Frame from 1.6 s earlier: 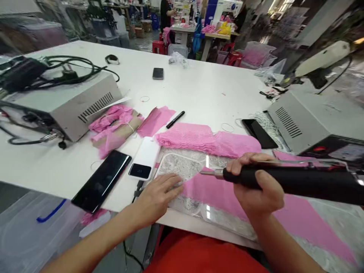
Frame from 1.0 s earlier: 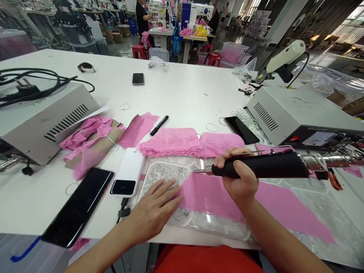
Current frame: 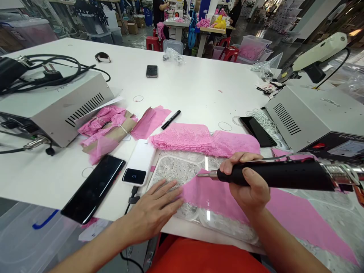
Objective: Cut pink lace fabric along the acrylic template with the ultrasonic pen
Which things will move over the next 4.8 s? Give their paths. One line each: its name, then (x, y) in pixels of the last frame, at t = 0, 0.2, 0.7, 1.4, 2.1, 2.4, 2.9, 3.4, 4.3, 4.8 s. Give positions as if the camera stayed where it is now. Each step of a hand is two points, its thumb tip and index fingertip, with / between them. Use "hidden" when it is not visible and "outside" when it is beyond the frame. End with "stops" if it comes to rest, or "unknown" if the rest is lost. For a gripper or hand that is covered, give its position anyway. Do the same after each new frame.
black ultrasonic cutting pen: (282, 175) (277, 176) (263, 190) (253, 192) (323, 180) (318, 178) (358, 187) (351, 187) outside outside
left hand: (170, 207)/(184, 201) (170, 207)/(184, 201) (169, 215)/(181, 207) (169, 215)/(182, 207) (176, 209)/(189, 197) stops
right hand: (242, 168)/(243, 164) (241, 169)/(243, 164) (226, 184)/(224, 176) (218, 187)/(218, 182) (274, 169)/(274, 165) (271, 168)/(272, 164) (299, 173)/(298, 169) (294, 173)/(294, 170) (327, 180)/(325, 178) (347, 194)/(338, 188)

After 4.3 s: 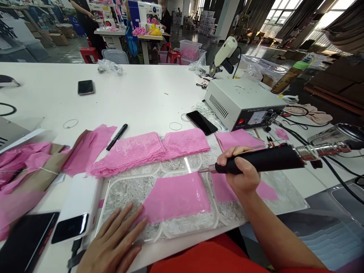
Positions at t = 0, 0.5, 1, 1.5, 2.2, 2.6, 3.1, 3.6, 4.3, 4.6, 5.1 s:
black ultrasonic cutting pen: (266, 159) (277, 163) (275, 163) (290, 179) (310, 175) (321, 160) (289, 155) (286, 155) (284, 153) (294, 155) (288, 154)
left hand: (137, 241)/(149, 220) (137, 243)/(149, 219) (136, 242)/(148, 219) (136, 241)/(150, 220) (133, 245)/(146, 221) (203, 218)/(213, 207) (225, 202)/(225, 184) (226, 203)/(225, 184) (229, 204)/(227, 187) (229, 207)/(229, 194) (230, 209)/(230, 196)
right hand: (236, 158)/(236, 156) (248, 164)/(244, 161) (245, 165)/(243, 162) (262, 183)/(255, 177) (277, 176)/(269, 170) (286, 159)/(284, 154) (257, 154)/(257, 150) (256, 153)/(256, 147) (255, 152)/(256, 149) (266, 157)/(262, 152) (260, 156)/(257, 154)

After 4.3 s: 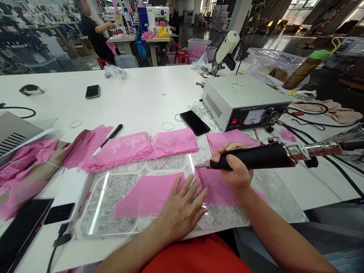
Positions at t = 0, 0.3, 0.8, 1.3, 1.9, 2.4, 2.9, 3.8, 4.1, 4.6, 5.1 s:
black ultrasonic cutting pen: (257, 158) (267, 160) (261, 159) (267, 163) (292, 161) (290, 162) (287, 161) (313, 165) (305, 164) (312, 164) (344, 173)
left hand: (206, 208)/(207, 190) (204, 211)/(206, 198) (205, 213)/(208, 199) (207, 216)/(208, 202) (204, 213)/(208, 197) (201, 209)/(207, 192) (201, 208)/(207, 192) (200, 205)/(207, 191) (199, 205)/(207, 190) stops
right hand: (228, 155)/(230, 153) (238, 161)/(236, 155) (232, 160)/(232, 157) (241, 167)/(236, 162) (258, 160)/(256, 156) (255, 158)/(256, 154) (252, 157)/(252, 153) (275, 158)/(276, 155) (269, 159)/(271, 155) (275, 158)/(276, 155) (299, 163)/(302, 161)

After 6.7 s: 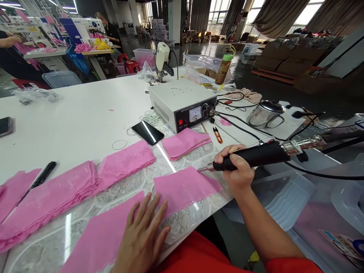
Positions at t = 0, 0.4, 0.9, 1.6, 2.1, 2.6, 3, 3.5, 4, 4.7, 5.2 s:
black ultrasonic cutting pen: (255, 156) (272, 162) (268, 163) (305, 173) (293, 171) (314, 168) (309, 165) (284, 171) (257, 179) (257, 179) hidden
layered pink lace panel: (104, 235) (104, 235) (104, 235) (104, 235) (104, 235) (104, 235) (104, 235) (104, 235) (104, 235) (104, 235) (97, 268)
layered pink lace panel: (185, 189) (185, 189) (185, 189) (185, 189) (185, 189) (185, 189) (190, 188) (182, 199) (115, 245) (110, 246) (109, 251)
left hand: (161, 223)/(166, 203) (161, 221)/(166, 202) (160, 221)/(167, 202) (161, 221)/(167, 201) (161, 221)/(167, 201) (157, 236)/(173, 225) (203, 181)/(207, 181) (199, 180)/(198, 183) outside outside outside
right hand: (229, 156)/(231, 154) (246, 160)/(245, 157) (242, 162)/(243, 159) (275, 171)/(273, 166) (264, 168)/(264, 164) (287, 159)/(288, 156) (288, 151)/(296, 149) unknown

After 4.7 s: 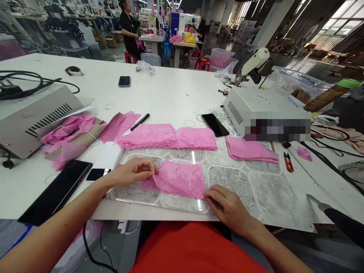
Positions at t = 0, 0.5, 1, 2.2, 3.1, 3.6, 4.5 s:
layered pink lace panel: (147, 186) (178, 185) (181, 180) hidden hidden hidden hidden
pink lace piece: hidden hidden hidden (191, 138) (171, 168) (175, 173) (175, 173)
left hand: (155, 173)/(151, 176) (143, 188)/(148, 185) (143, 176)/(143, 184) (181, 144)/(180, 142) (145, 169)/(145, 176) (176, 149)/(175, 147) (179, 144)/(178, 139)
right hand: (209, 196)/(205, 198) (206, 202)/(202, 200) (211, 188)/(212, 195) (199, 146)/(196, 143) (195, 176)/(189, 179) (191, 146)/(188, 146) (191, 143)/(190, 146)

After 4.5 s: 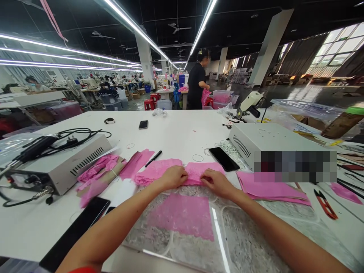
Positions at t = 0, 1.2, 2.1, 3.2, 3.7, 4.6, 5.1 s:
pink lace piece: (198, 173) (211, 167) (269, 235) (264, 238) (264, 238) hidden hidden
plain pink fabric piece: hidden hidden hidden (262, 179) (263, 179) (276, 238) (274, 237)
left hand: (190, 179)/(190, 174) (223, 174)/(213, 175) (258, 248)/(255, 247) (253, 185)/(249, 178) (259, 179)/(254, 175) (244, 239)/(245, 247) (246, 239)/(244, 248)
right hand: (202, 179)/(201, 182) (216, 153)/(217, 158) (322, 260)/(326, 268) (278, 188)/(270, 187) (277, 187)/(272, 183) (320, 270)/(302, 263) (297, 272)/(284, 262)

